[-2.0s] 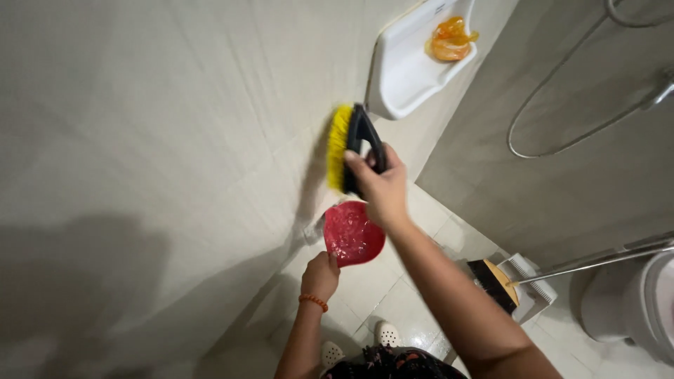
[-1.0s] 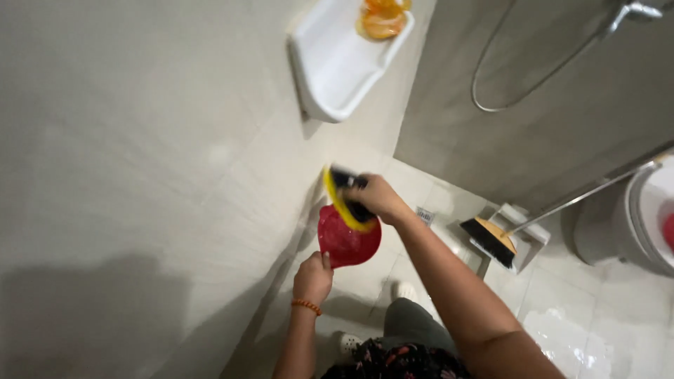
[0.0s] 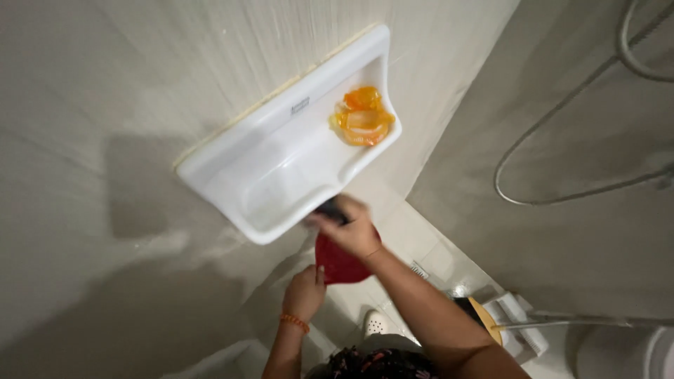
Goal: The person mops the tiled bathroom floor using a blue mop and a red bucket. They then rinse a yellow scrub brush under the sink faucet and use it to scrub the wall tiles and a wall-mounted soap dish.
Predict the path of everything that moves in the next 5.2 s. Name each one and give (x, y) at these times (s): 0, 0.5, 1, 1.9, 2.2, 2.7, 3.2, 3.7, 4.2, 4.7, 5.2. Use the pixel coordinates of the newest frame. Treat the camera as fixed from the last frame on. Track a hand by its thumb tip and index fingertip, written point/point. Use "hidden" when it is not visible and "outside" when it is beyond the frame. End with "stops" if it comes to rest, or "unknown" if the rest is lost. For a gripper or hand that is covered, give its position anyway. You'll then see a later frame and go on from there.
yellow scrub brush with black handle: (331, 212) (331, 220) (377, 212) (408, 151) (423, 104) (394, 176) (410, 195) (444, 193) (479, 97) (493, 46) (440, 152)
small dark red water dipper: (344, 254) (355, 251) (357, 240) (378, 225) (383, 217) (384, 215) (418, 202) (437, 193) (436, 188) (438, 183) (428, 185)
left hand: (322, 267)/(320, 284) (332, 266)/(328, 283) (331, 252)/(326, 266) (353, 234)/(347, 251) (356, 229)/(353, 246) (362, 225)/(358, 240) (393, 218)/(384, 225) (417, 210)/(415, 220) (418, 203)/(415, 218) (416, 198)/(415, 210) (410, 199)/(409, 210)
right hand: (312, 220)/(317, 211) (329, 226)/(344, 218) (375, 207)/(382, 200) (404, 143)/(410, 153) (421, 107)/(427, 122) (391, 174)/(398, 174) (413, 206)/(422, 199) (440, 186)/(444, 188) (480, 96)/(482, 103) (496, 54)/(501, 79) (438, 146)/(439, 151)

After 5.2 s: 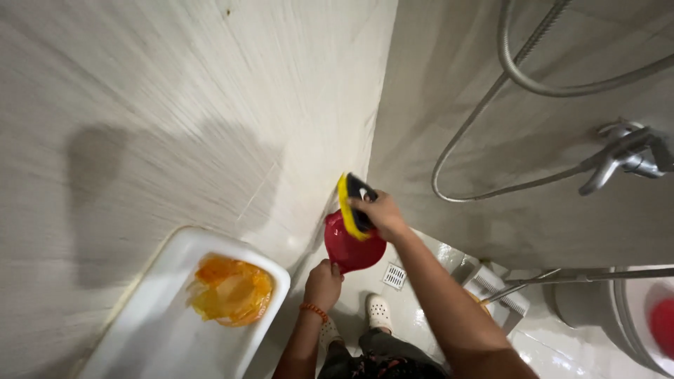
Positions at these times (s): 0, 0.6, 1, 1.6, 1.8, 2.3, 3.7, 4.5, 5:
yellow scrub brush with black handle: (356, 204) (381, 205) (378, 129) (390, 116) (373, 171) (368, 212) (344, 185) (335, 312) outside
small dark red water dipper: (354, 240) (372, 223) (371, 232) (382, 235) (368, 236) (380, 218) (360, 245) (349, 300) outside
left hand: (336, 263)/(339, 274) (352, 245)/(355, 258) (354, 257)/(356, 271) (362, 261)/(366, 275) (349, 261)/(350, 272) (363, 241)/(358, 249) (341, 265)/(340, 280) (328, 337)/(323, 335) outside
right hand: (351, 201)/(356, 201) (375, 205)/(377, 200) (381, 125)/(389, 134) (400, 115)/(399, 118) (376, 162)/(374, 170) (375, 224)/(379, 219) (345, 192)/(357, 205) (327, 322)/(333, 302) outside

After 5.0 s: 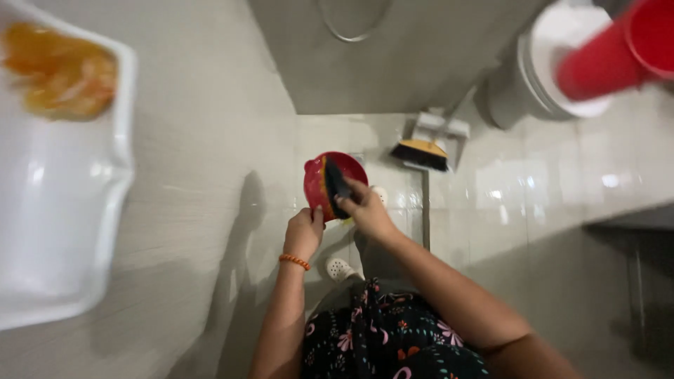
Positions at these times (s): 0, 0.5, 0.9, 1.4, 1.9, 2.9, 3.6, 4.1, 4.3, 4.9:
yellow scrub brush with black handle: (336, 188) (469, 207) (566, 217) (615, 209) (660, 156) outside outside outside outside outside
small dark red water dipper: (334, 184) (462, 199) (561, 209) (617, 209) (664, 158) outside outside outside outside outside
left hand: (319, 206)/(317, 219) (436, 213)/(426, 226) (529, 218)/(516, 222) (584, 207)/(568, 210) (631, 150)/(613, 155) outside outside outside outside outside
right hand: (340, 201)/(344, 181) (476, 213)/(474, 197) (577, 224)/(573, 206) (629, 214)/(622, 200) (665, 159)/(664, 152) outside outside outside outside outside

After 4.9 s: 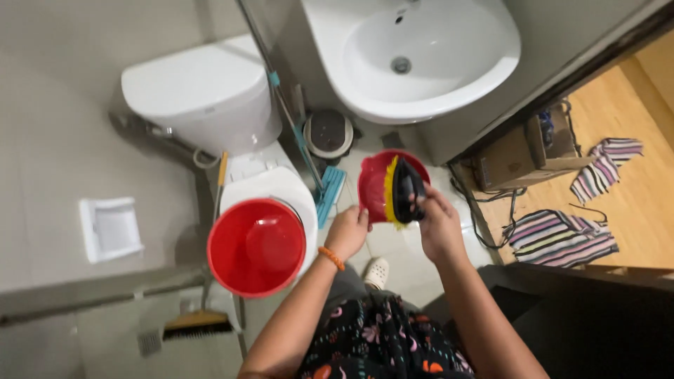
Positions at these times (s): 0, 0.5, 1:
yellow scrub brush with black handle: (403, 191) (368, 116) (361, 48)
small dark red water dipper: (393, 185) (363, 117) (312, 57)
left hand: (366, 210)/(365, 220) (340, 146)/(343, 157) (294, 86)/(298, 97)
right hand: (421, 200)/(416, 184) (392, 128)/(385, 108) (385, 55)/(380, 48)

